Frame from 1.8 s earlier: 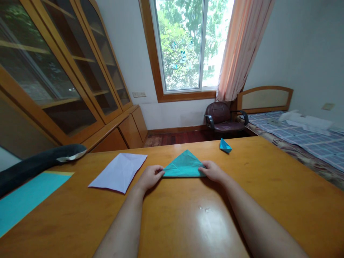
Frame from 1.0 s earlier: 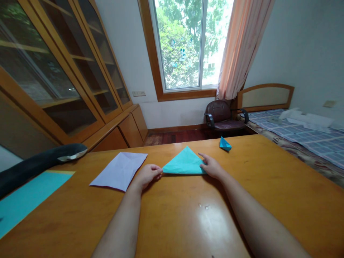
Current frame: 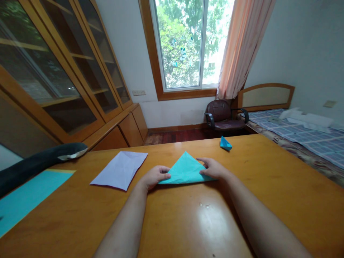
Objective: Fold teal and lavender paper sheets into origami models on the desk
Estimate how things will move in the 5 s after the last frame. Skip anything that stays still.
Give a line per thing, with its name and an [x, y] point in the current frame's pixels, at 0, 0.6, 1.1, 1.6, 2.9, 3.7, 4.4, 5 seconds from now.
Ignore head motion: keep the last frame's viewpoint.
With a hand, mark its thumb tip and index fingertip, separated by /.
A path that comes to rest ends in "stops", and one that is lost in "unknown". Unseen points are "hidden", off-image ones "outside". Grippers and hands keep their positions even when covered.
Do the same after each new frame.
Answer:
large teal folded paper triangle: [187, 171] [189, 171] [189, 174] [188, 180] [189, 178] [190, 180] [189, 181] [195, 179]
left hand: [172, 178]/[174, 175] [177, 177]/[177, 178] [175, 176]/[173, 179] [186, 167]/[186, 160] [190, 162]/[188, 161] [189, 161]/[188, 160] [185, 162]/[186, 160] [191, 172]/[192, 176]
right hand: [202, 173]/[195, 159] [197, 168]/[198, 167] [195, 167]/[198, 170] [193, 170]/[194, 168] [193, 165]/[189, 162] [193, 166]/[189, 161] [194, 169]/[190, 164] [198, 167]/[197, 164]

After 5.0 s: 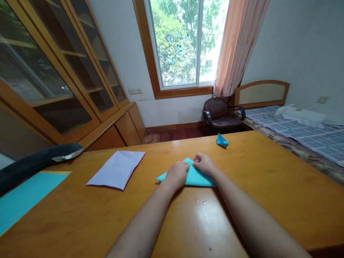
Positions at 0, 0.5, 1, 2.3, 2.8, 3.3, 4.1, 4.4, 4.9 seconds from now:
large teal folded paper triangle: [192, 176] [192, 177] [193, 178] [178, 164] stops
left hand: [188, 170]/[189, 174] [189, 176]/[191, 172] [188, 178]/[191, 171] [176, 168]/[176, 161] [176, 168]/[176, 161] [177, 168]/[176, 161] [188, 174]/[191, 162] [188, 175]/[186, 163] [180, 179]/[172, 164]
right hand: [195, 165]/[194, 162] [195, 165]/[194, 163] [194, 165]/[193, 163] [180, 179]/[179, 178] [194, 176]/[194, 173] [213, 158]/[211, 157] [185, 171]/[183, 163] [188, 172]/[183, 162] [188, 170]/[184, 162]

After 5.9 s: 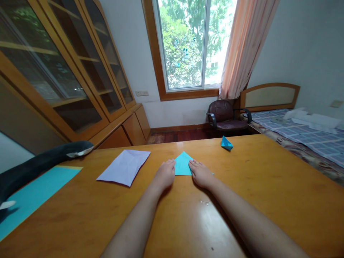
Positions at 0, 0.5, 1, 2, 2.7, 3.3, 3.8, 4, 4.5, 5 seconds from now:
large teal folded paper triangle: [183, 166] [183, 166] [183, 166] [179, 167] [178, 166] [178, 161] [172, 152] [181, 158] [192, 150] [179, 155]
left hand: [173, 168]/[175, 162] [195, 185]/[187, 168] [195, 185]/[187, 168] [173, 171]/[167, 163] [177, 179]/[166, 157] [166, 163]/[166, 159] [163, 159]/[162, 157] [170, 162]/[170, 160] [169, 161]/[170, 160] [179, 164]/[176, 165]
right hand: [192, 171]/[188, 163] [191, 172]/[187, 164] [186, 163]/[183, 155] [192, 161]/[191, 159] [191, 167]/[190, 160] [198, 155]/[198, 155] [197, 157]/[196, 153] [188, 163]/[190, 162] [195, 156]/[199, 155] [186, 163]/[186, 162]

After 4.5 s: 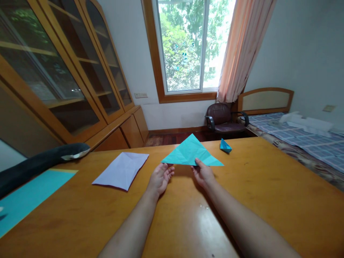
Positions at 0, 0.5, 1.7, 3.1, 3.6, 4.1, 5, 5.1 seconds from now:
large teal folded paper triangle: [191, 153] [179, 158] [182, 159] [182, 160] [177, 158] [183, 171] [176, 162] [172, 156]
left hand: [168, 164]/[169, 163] [178, 167]/[175, 168] unknown
right hand: [194, 159]/[198, 158] [185, 166]/[186, 164] [186, 166]/[188, 168] [185, 165]/[185, 168] [193, 169]/[191, 167] [192, 170]/[191, 162] [201, 157]/[200, 150] [202, 156]/[203, 150]

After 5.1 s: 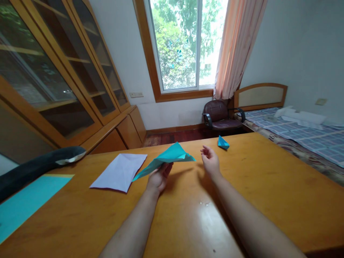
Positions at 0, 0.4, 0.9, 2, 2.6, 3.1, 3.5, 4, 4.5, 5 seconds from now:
large teal folded paper triangle: [170, 156] [171, 154] [177, 156] [178, 158] [179, 161] [178, 159] [176, 161] [169, 159] stops
left hand: [168, 163]/[165, 161] [170, 163]/[168, 163] [176, 165]/[173, 166] [176, 166]/[173, 168] [175, 166]/[176, 165] [173, 164]/[173, 164] [170, 163]/[171, 160] [167, 161]/[165, 161] [171, 165]/[168, 161] [170, 165]/[167, 160]
right hand: [200, 154]/[201, 148] [184, 165]/[184, 163] [188, 161]/[190, 168] [188, 162]/[190, 170] [183, 167]/[184, 170] [183, 166]/[186, 174] [181, 169]/[181, 173] [185, 168]/[184, 158] [186, 169]/[183, 165] [186, 168]/[186, 169]

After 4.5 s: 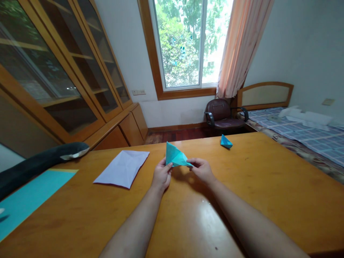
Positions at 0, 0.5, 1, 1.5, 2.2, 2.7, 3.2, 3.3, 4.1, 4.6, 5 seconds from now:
large teal folded paper triangle: [175, 156] [174, 156] [176, 156] [178, 156] [188, 165] [188, 161] [189, 162] [189, 162] [190, 159] [182, 162] [181, 160]
left hand: [174, 163]/[170, 159] [173, 163]/[169, 157] [174, 162]/[169, 155] [175, 164]/[174, 159] [178, 168]/[182, 165] [177, 165]/[178, 164] [178, 166]/[179, 165] [179, 166]/[179, 165] [177, 163]/[175, 161] [171, 161]/[171, 160] [178, 168]/[181, 167]
right hand: [188, 167]/[185, 162] [188, 165]/[188, 167] [187, 162]/[190, 166] [187, 165]/[189, 155] [185, 171]/[185, 166] [188, 167]/[189, 165] [187, 167]/[186, 165] [187, 168]/[187, 166] [190, 163]/[191, 163] [195, 164]/[190, 163] [187, 167]/[184, 161]

